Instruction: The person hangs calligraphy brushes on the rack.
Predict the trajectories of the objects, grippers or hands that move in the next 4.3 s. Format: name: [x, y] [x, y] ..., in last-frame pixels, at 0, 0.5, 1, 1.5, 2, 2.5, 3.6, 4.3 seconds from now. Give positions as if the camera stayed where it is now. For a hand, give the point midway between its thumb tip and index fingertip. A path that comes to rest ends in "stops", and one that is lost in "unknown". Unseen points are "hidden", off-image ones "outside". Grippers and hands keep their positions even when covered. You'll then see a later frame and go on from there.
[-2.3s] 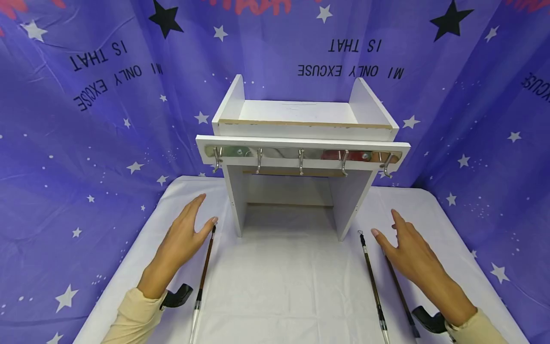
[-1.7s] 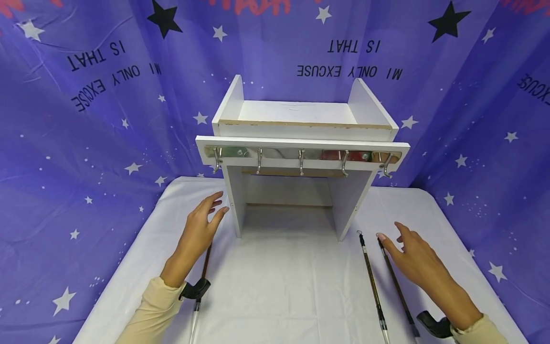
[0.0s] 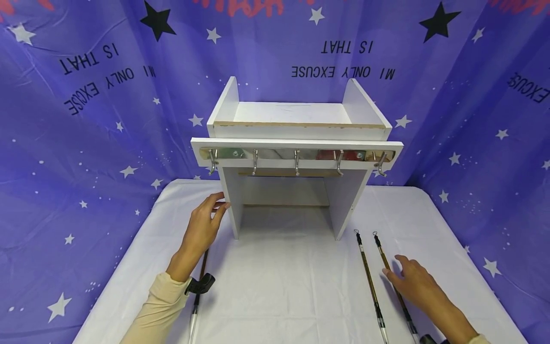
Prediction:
brown calligraphy brush: [394, 286] [394, 286] [394, 286] [395, 285] [395, 285] [396, 284] [402, 270] [410, 244]
right hand: [391, 265] [392, 274] [393, 276] [392, 278] [393, 278] [394, 278] [399, 259] [410, 233]

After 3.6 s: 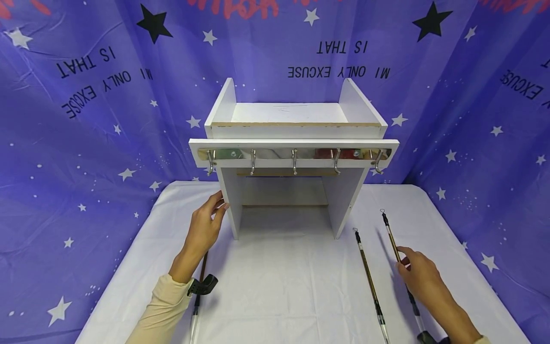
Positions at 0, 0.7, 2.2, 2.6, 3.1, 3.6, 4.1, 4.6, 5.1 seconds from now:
brown calligraphy brush: [400, 267] [407, 241] [372, 233] [358, 237] [353, 240] [349, 240] [344, 238] [339, 233] [334, 223]
right hand: [397, 256] [407, 230] [371, 227] [357, 233] [352, 236] [348, 236] [343, 233] [338, 230] [333, 225]

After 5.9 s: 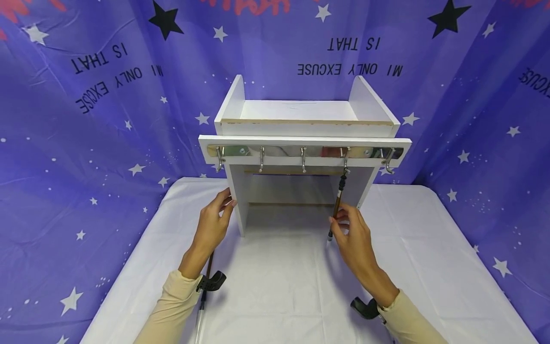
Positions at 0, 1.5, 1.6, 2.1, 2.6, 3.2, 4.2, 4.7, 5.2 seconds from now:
right hand: [333, 215] [331, 214] [333, 215] [352, 217] [368, 229] [382, 237] [376, 260] [374, 264] [374, 267]

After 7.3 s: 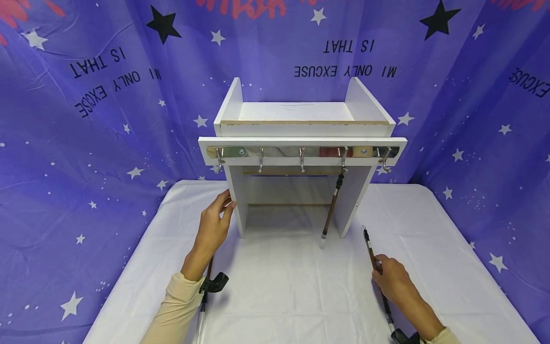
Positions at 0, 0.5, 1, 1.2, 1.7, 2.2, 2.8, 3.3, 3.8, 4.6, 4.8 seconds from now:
brown calligraphy brush: [378, 276] [381, 269] [384, 258] [387, 251] [394, 237] [399, 228] [392, 225] [369, 223] [343, 227] [323, 231] [320, 234]
right hand: [377, 267] [379, 258] [383, 245] [386, 237] [397, 224] [403, 216] [395, 215] [372, 215] [343, 219] [321, 226] [317, 228]

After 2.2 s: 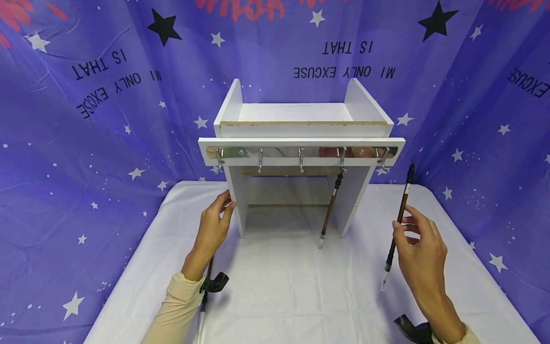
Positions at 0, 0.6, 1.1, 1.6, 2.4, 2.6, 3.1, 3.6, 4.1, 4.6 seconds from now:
brown calligraphy brush: [398, 227] [390, 224] [368, 223] [342, 226] [322, 231] [319, 234] [316, 234] [313, 233] [308, 228] [302, 222]
right hand: [402, 216] [394, 214] [370, 215] [342, 219] [320, 226] [316, 228] [313, 229] [310, 228] [304, 224] [300, 220]

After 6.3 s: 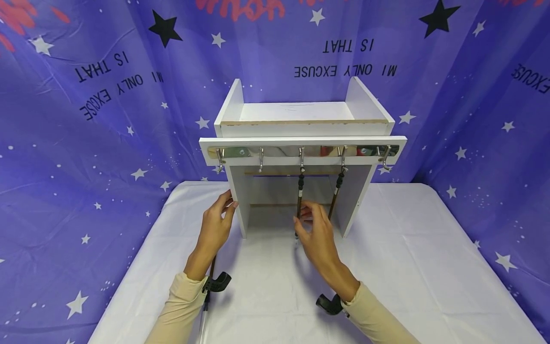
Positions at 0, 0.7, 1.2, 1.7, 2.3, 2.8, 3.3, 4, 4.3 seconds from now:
left hand: [234, 197] [234, 197] [234, 197] [234, 197] [234, 197] [234, 197] [233, 198] [212, 217] [207, 230]
right hand: [296, 213] [338, 212] [371, 197] [366, 197] [360, 198] stops

